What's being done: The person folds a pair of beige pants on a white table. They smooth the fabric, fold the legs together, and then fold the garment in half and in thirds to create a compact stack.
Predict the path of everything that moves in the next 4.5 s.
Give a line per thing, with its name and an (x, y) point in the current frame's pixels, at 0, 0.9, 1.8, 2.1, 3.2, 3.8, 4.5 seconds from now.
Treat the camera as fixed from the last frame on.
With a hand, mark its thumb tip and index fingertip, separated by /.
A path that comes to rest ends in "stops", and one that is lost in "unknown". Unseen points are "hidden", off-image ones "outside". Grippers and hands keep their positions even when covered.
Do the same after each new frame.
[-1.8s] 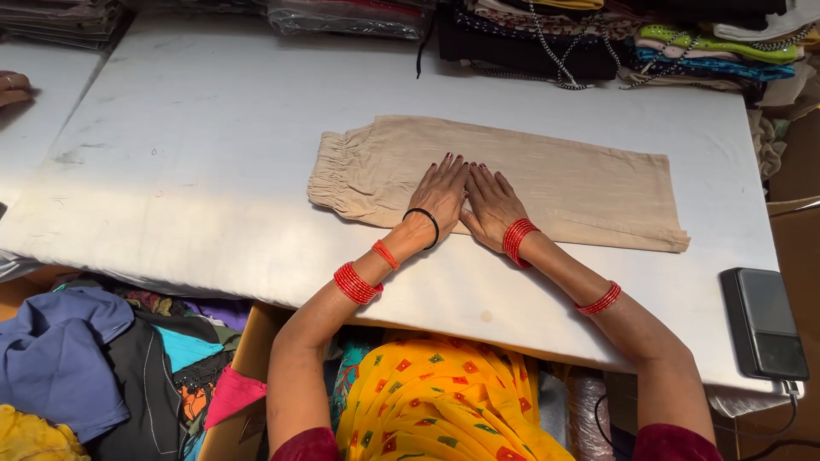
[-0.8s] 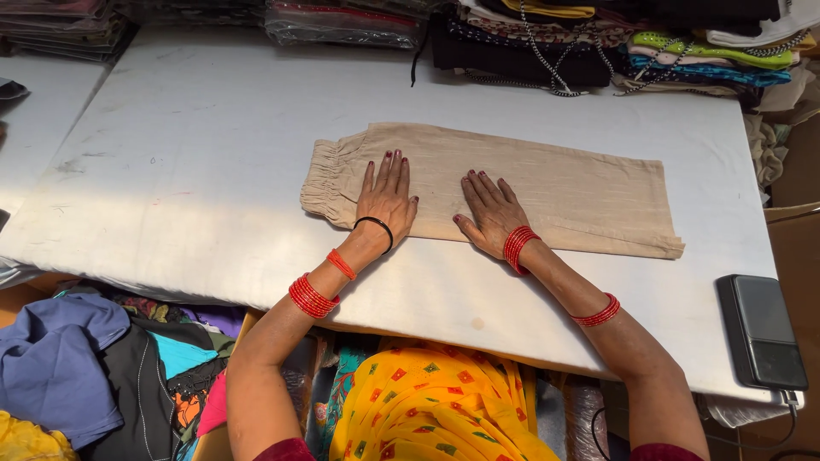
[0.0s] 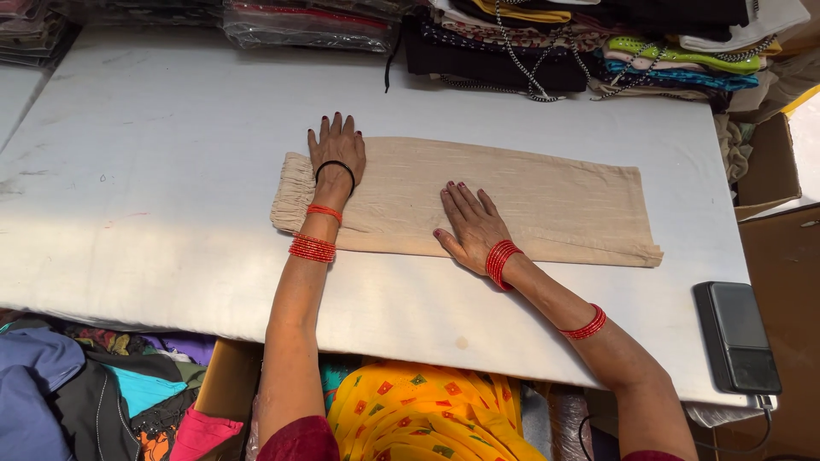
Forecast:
beige pants: (468, 200) (468, 200) (461, 201) (461, 203) (476, 197) (405, 173) (384, 176)
left hand: (358, 136)/(350, 118) (464, 225)/(468, 189) (457, 206)/(449, 168) (445, 176)/(451, 149) (445, 217)/(467, 200) (437, 239)/(470, 236) (422, 263)/(454, 256)
right hand: (437, 233)/(446, 191) (479, 231)/(478, 193) (648, 208)/(668, 234) (624, 217)/(660, 234) (639, 115)/(624, 110) (323, 168)/(330, 147) (312, 189)/(302, 176)

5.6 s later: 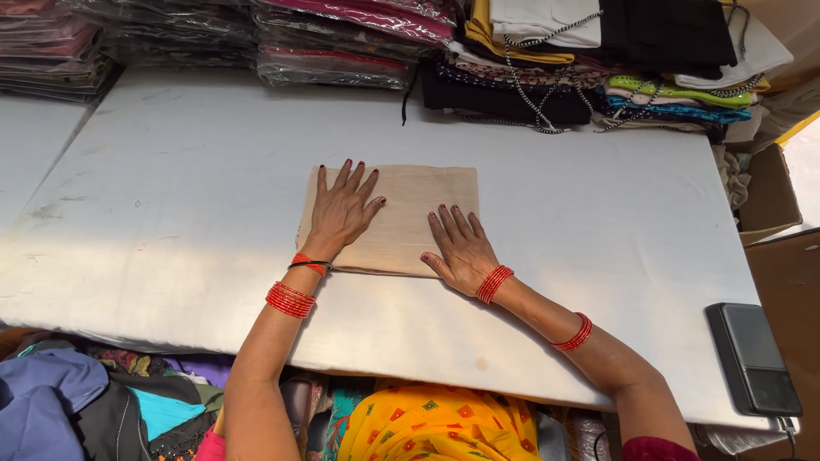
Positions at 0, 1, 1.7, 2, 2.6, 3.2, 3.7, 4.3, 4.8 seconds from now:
beige pants: (391, 219) (398, 217) (398, 219) (398, 219) (398, 219) (398, 219) (401, 219) (440, 193) (531, 256)
left hand: (384, 200)/(374, 172) (342, 164)/(331, 163) (407, 204)/(407, 178) (370, 196)/(367, 169) (331, 205)/(326, 177) (379, 281)/(382, 233) (338, 261)/(362, 224) (420, 151)/(419, 149) (449, 204)/(460, 158)
right hand: (423, 257)/(433, 215) (451, 176)/(458, 165) (408, 199)/(418, 167) (430, 185)/(450, 156) (449, 222)/(463, 182) (439, 285)/(445, 236) (462, 282)/(465, 244) (466, 275)/(478, 236) (640, 212)/(629, 212)

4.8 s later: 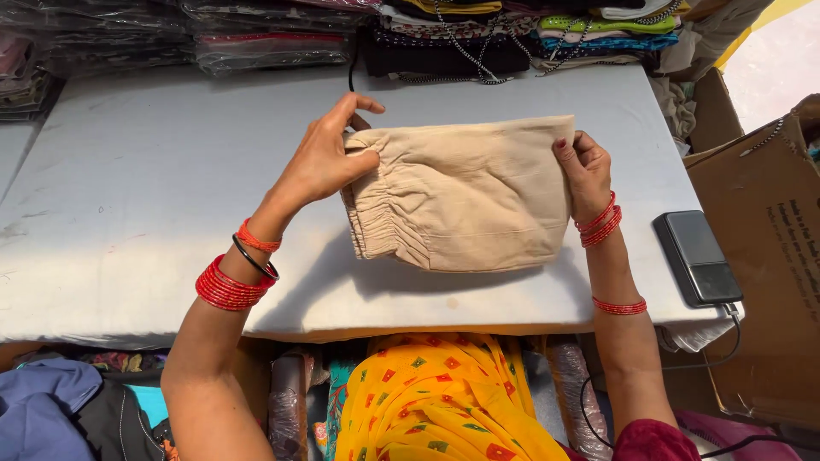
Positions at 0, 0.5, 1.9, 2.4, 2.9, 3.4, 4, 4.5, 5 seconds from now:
left hand: (371, 155)/(375, 110) (383, 178)/(394, 146) (467, 176)/(479, 151) (474, 166)/(485, 155) (472, 154)/(479, 131) (474, 195)/(467, 160) (436, 220)/(415, 166) (496, 236)/(476, 186) (495, 309)/(487, 245)
right hand: (557, 141)/(550, 143) (504, 149)/(517, 148) (453, 194)/(466, 156) (431, 255)/(417, 219) (451, 241)/(437, 243) (469, 191)/(472, 151) (506, 189)/(526, 158) (504, 192)/(528, 155) (456, 150)/(464, 122)

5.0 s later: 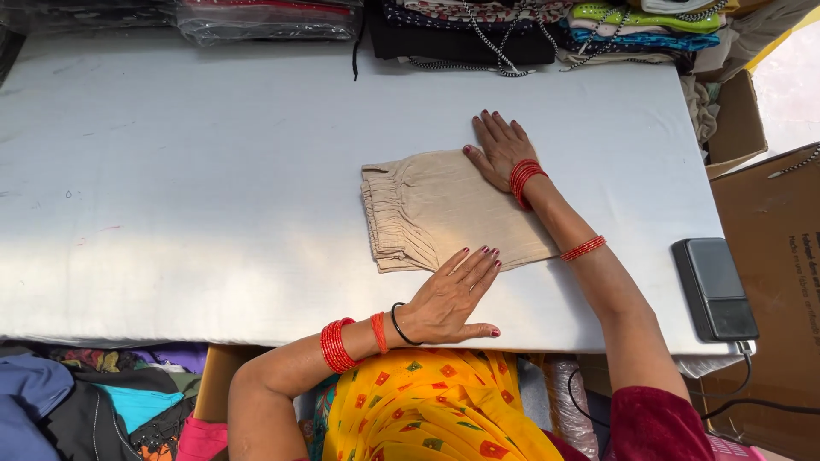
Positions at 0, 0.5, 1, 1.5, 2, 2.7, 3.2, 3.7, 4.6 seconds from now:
beige pants: (456, 210) (456, 210) (456, 210) (456, 210) (456, 210) (463, 200) (452, 209) (461, 203) (428, 141)
left hand: (497, 334)/(493, 262) (495, 338)/(487, 267) (499, 280)/(500, 233) (482, 257)/(483, 212) (452, 217)/(445, 197) (416, 175)/(391, 157) (407, 174)/(402, 142) (455, 136)/(488, 108) (332, 29)/(385, 55)
right hand: (465, 150)/(475, 117) (472, 136)/(482, 100) (526, 186)/(545, 149) (490, 233)/(498, 189) (532, 192)/(551, 154) (510, 156)/(531, 119) (470, 216)/(489, 160) (411, 279)/(450, 219) (457, 136)/(492, 84)

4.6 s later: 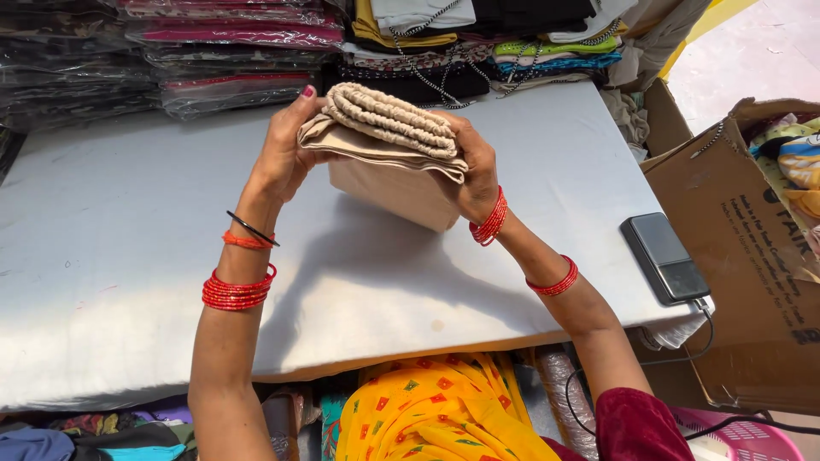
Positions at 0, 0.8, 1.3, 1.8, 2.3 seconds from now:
beige pants: (391, 160) (362, 70) (545, 80) (501, 107) (514, 10)
left hand: (304, 88)/(349, 103) (379, 192)/(378, 175) (465, 189)/(437, 126) (468, 85)/(498, 9) outside
right hand: (417, 156)/(436, 110) (399, 36)/outside (564, 31)/outside (527, 90)/(521, 51) (518, 75)/(467, 78)

